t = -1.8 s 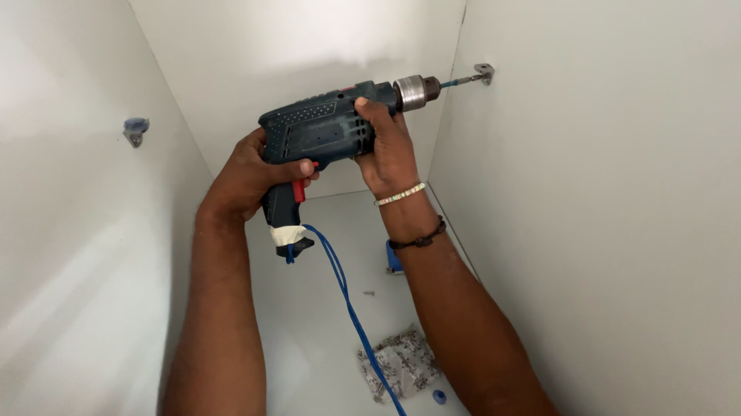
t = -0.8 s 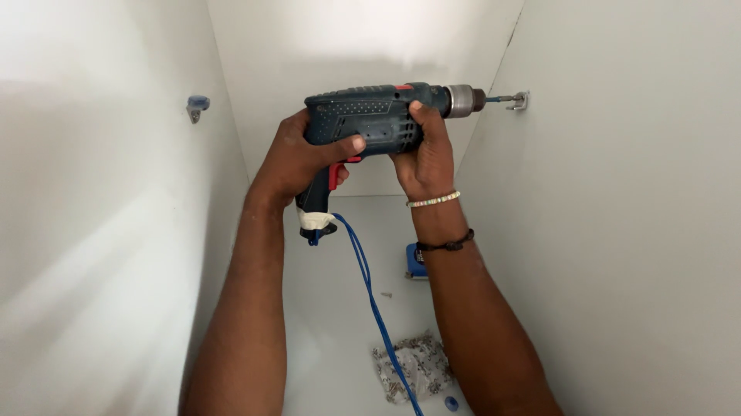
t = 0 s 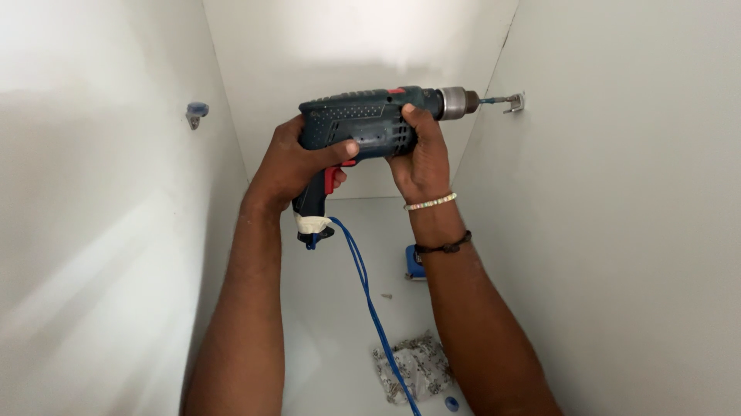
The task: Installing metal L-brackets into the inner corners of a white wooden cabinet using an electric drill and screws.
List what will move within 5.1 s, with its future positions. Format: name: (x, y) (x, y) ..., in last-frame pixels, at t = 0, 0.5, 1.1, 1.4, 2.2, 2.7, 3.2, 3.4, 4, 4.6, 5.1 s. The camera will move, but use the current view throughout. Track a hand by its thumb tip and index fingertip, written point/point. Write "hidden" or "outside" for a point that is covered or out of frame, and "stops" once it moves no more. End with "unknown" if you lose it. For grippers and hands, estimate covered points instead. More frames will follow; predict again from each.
dark green corded electric drill: (361, 125) (357, 127) (361, 126) (362, 127) (350, 140) (346, 188) (319, 215) stops
small metal L-bracket: (515, 103) (512, 99) (518, 92) (520, 92) (500, 100) (458, 147) (423, 160) (418, 171) (416, 175) (439, 166) (429, 168)
small metal screw: (512, 99) (512, 99) hidden hidden hidden hidden hidden hidden hidden (406, 178) (399, 182)
left hand: (358, 146)/(338, 135) (349, 147)/(334, 138) (347, 147)/(333, 139) (346, 151)/(333, 137) (321, 156)/(318, 153) (336, 194)/(305, 206) (419, 169)/(411, 152) (416, 175)/(411, 171) (411, 180)/(404, 178) (405, 179)/(398, 178) (362, 175)/(338, 170)
right hand: (410, 106)/(401, 96) (512, 106)/(486, 102) (520, 97)/(503, 88) (524, 96)/(506, 89) (500, 100)/(492, 112) (457, 140)/(452, 147) (427, 156)/(422, 163) (419, 168)/(413, 174) (421, 174)/(413, 182) (442, 162)/(437, 167) (437, 157)/(430, 162)

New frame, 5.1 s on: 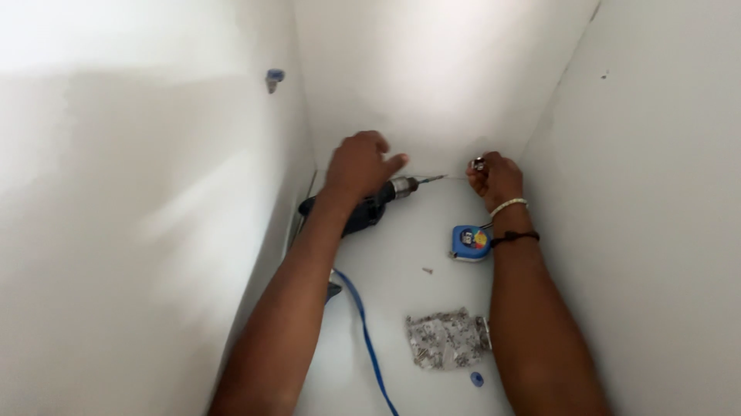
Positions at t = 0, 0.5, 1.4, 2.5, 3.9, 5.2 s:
dark green corded electric drill: (361, 210) (351, 208) (347, 202) (330, 200) (368, 143) (350, 128)
small metal L-bracket: (477, 164) (488, 160) (491, 150) hidden hidden (622, 88)
small metal screw: (445, 176) (442, 164) (451, 162) (435, 158) (628, 40) hidden
left hand: (406, 163)/(384, 157) (349, 214)/(320, 202) (343, 219)/(318, 186) (356, 191)/(325, 219) (401, 170)/(391, 156) (392, 134)/(369, 122)
right hand: (488, 154)/(480, 159) (499, 143)/(487, 152) (490, 149)/(493, 141) (552, 80)/(561, 89) (587, 93)/(598, 103) (634, 104)/(640, 84)

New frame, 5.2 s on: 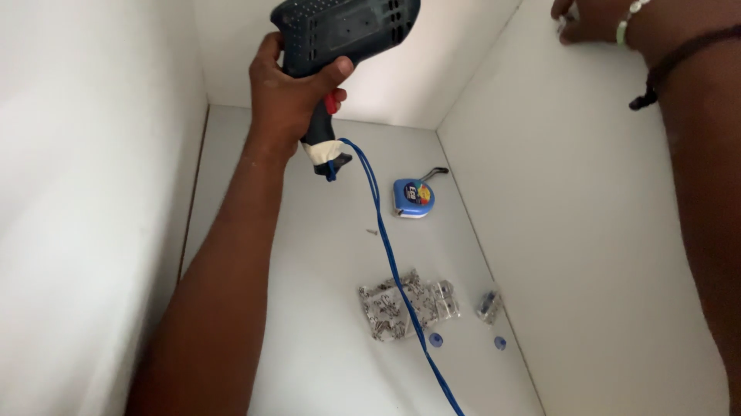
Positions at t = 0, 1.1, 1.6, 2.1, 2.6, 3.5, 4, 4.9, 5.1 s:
dark green corded electric drill: (342, 29) (327, 65) (326, 68) (326, 68) (341, 80) (327, 70) (326, 72) (332, 80) (332, 78)
small metal L-bracket: (563, 23) (567, 52) (589, 33) (585, 43) (574, 50) hidden hidden (521, 47) (529, 38)
small metal screw: hidden outside outside outside (538, 14) outside (493, 2) (501, 24) (504, 20)
left hand: (349, 60)/(314, 45) (334, 108)/(299, 84) (332, 114)/(300, 89) (331, 108)/(295, 83) (341, 120)/(308, 85) (326, 107)/(298, 84) (327, 107)/(300, 87) (330, 115)/(302, 90) (330, 115)/(303, 90)
right hand: (573, 40)/(578, 20) (579, 76)/(579, 41) (593, 46)/(579, 23) (594, 61)/(588, 29) (589, 68)/(587, 35) (537, 52)/(537, 62) (523, 93)/(530, 63) (513, 102)/(529, 51) (514, 100)/(532, 45)

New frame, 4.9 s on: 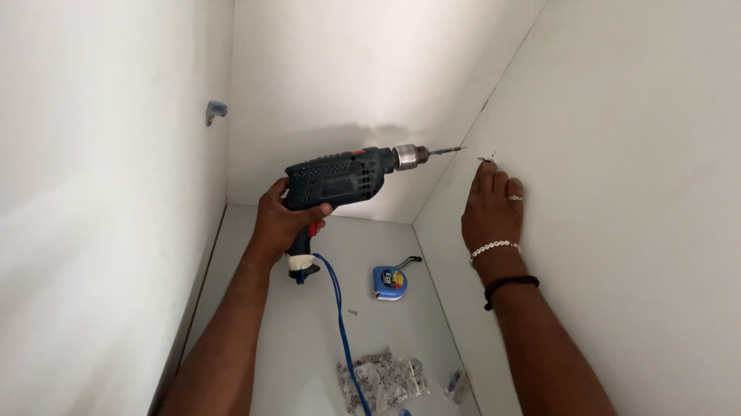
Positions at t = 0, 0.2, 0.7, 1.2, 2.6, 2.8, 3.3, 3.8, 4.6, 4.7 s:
dark green corded electric drill: (335, 180) (335, 179) (333, 182) (337, 186) (352, 184) stops
small metal L-bracket: (485, 159) (491, 154) (484, 153) (488, 155) (490, 146) stops
left hand: (332, 207)/(311, 186) (331, 207)/(312, 186) (329, 212)/(310, 191) (333, 214)/(315, 196) (346, 212)/(320, 182) (344, 211)/(318, 181) (345, 209)/(319, 179) (348, 212)/(320, 179) stops
right hand: (483, 200)/(491, 163) (484, 198)/(493, 159) (475, 201)/(485, 160) (481, 195)/(489, 169) (492, 190)/(496, 150) (492, 187)/(495, 153) (492, 186)/(495, 150) (489, 188)/(492, 149) (497, 186)/(497, 163) (500, 185)/(497, 153)

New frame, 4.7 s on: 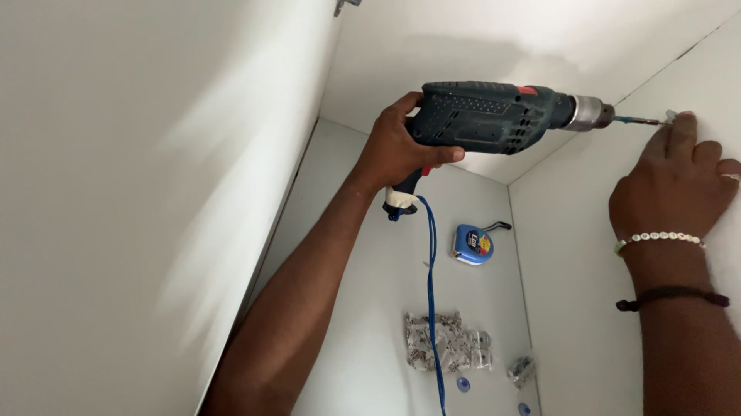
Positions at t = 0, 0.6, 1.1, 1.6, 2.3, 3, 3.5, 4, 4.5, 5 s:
dark green corded electric drill: (479, 118) (478, 119) (477, 117) (484, 116) (480, 122) (476, 122) (469, 122) (465, 132) (455, 124) (452, 121)
small metal L-bracket: (670, 117) (669, 118) (668, 120) (668, 118) (650, 137) (655, 137) (650, 125) hidden hidden hidden
left hand: (465, 156)/(436, 103) (460, 154)/(433, 106) (459, 153)/(433, 104) (466, 157)/(433, 99) (468, 159)/(443, 108) (466, 158)/(447, 113) (461, 157)/(445, 114) (455, 164)/(440, 119) (448, 160)/(434, 119) (449, 159)/(432, 119)
right hand: (658, 178)/(677, 134) (660, 175)/(683, 129) (661, 174)/(681, 134) (658, 176)/(680, 133) (552, 177)/(563, 162) (650, 143)/(627, 142) (671, 128)/(637, 122) (654, 145)/(631, 136) (663, 126)/(639, 117) (670, 120)/(639, 111)

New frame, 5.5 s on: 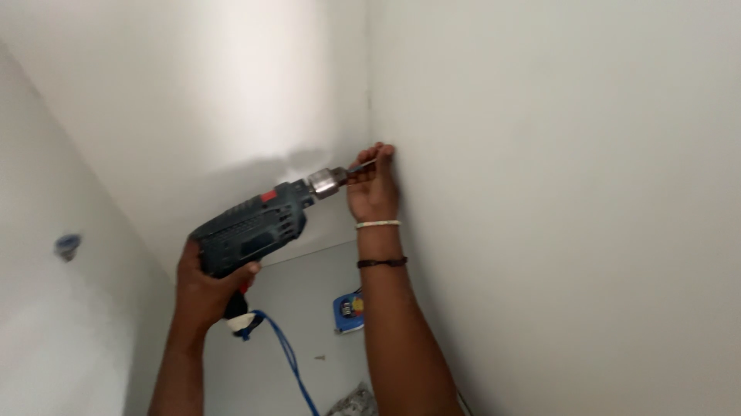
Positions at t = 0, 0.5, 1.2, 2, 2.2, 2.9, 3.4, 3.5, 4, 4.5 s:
dark green corded electric drill: (248, 232) (247, 230) (245, 229) (248, 240) (249, 254) (254, 282) (256, 287) (256, 279) (269, 279) (260, 290)
left hand: (262, 264)/(228, 234) (264, 263)/(228, 231) (261, 260)/(223, 226) (258, 265)/(233, 239) (256, 275)/(235, 252) (251, 287)/(233, 279) (253, 289)/(243, 287) (254, 284)/(247, 283) (265, 274)/(251, 276) (352, 170)/(357, 202)
right hand: (391, 147)/(378, 147) (395, 148)/(382, 149) (396, 150)/(381, 151) (378, 175)/(366, 169) (377, 185)/(366, 188) (408, 144)/(382, 137) (416, 139)/(384, 137) (408, 151)/(379, 157) (357, 329)/(359, 322) (380, 321)/(388, 322)

